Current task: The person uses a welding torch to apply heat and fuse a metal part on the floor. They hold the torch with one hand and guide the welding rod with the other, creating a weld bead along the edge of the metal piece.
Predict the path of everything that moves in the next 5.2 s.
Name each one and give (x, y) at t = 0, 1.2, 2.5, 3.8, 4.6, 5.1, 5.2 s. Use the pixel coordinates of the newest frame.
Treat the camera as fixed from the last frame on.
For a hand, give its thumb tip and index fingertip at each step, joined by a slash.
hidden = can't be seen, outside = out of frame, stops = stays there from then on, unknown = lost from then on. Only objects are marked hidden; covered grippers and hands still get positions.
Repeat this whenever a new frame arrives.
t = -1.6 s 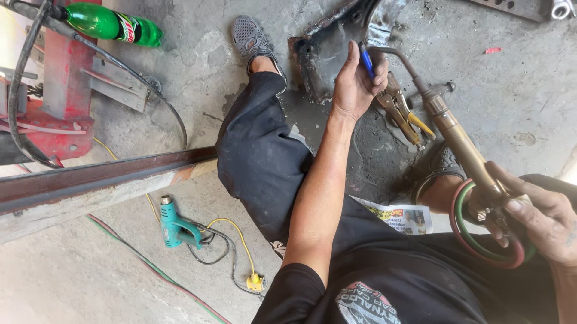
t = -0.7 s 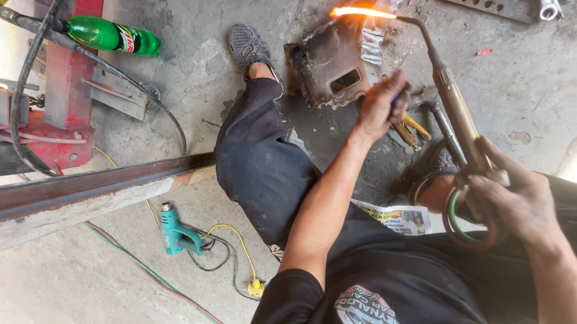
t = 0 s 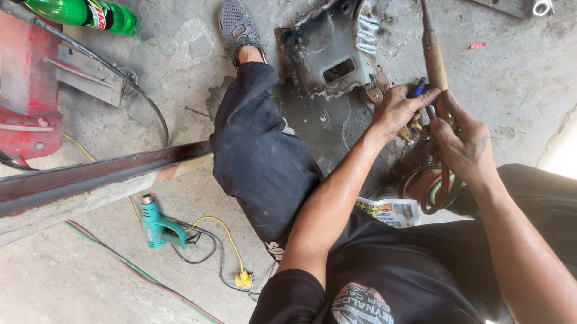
brass welding torch: (436, 70) (385, 61) (384, 60) (388, 62) stops
blue lighter: (418, 90) (373, 78) stops
left hand: (437, 92)/(430, 101) (386, 75)/(390, 77) (387, 79)/(388, 84) (388, 79)/(393, 83) (387, 77)/(390, 78) (389, 79)/(392, 84) (386, 79)/(389, 85)
right hand: (438, 121)/(446, 93) (384, 92)/(391, 67) (384, 103)/(389, 65) (385, 104)/(394, 69) stops

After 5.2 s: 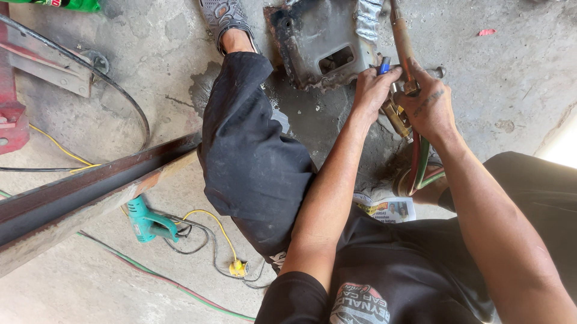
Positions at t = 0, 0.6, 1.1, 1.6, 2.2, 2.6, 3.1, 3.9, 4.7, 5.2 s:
right hand: (400, 98)/(411, 58) (398, 85)/(412, 57) (402, 87)/(413, 58) (401, 89)/(413, 57) (399, 98)/(409, 55) stops

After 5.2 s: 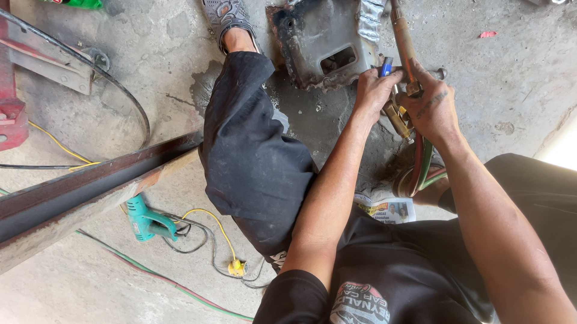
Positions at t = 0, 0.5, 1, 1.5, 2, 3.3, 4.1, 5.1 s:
right hand: (402, 100)/(412, 58) (402, 99)/(413, 55) (402, 100)/(413, 58) (404, 87)/(415, 59) (404, 86)/(414, 58) (409, 88)/(418, 60) stops

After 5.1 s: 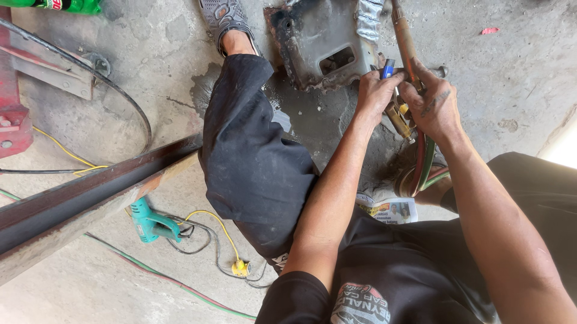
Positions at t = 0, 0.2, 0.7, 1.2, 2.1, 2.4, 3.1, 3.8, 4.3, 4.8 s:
brass welding torch: (407, 50) (408, 48) (408, 48) (409, 48) (413, 49) (412, 46) (415, 50) (423, 53) (422, 59) (419, 46)
left hand: (402, 73)/(402, 81) (403, 72)/(403, 79) (402, 71)/(406, 78) (404, 68)/(406, 76) (405, 71)/(404, 83) (403, 68)/(402, 82) (407, 71)/(404, 85) (412, 67)/(412, 74) (413, 64)/(413, 70) (410, 68)/(411, 77)
right hand: (409, 87)/(417, 58) (407, 86)/(418, 57) (408, 87)/(418, 58) (410, 85)/(420, 56) (417, 86)/(423, 58) (413, 86)/(422, 57) (417, 88)/(424, 59) stops

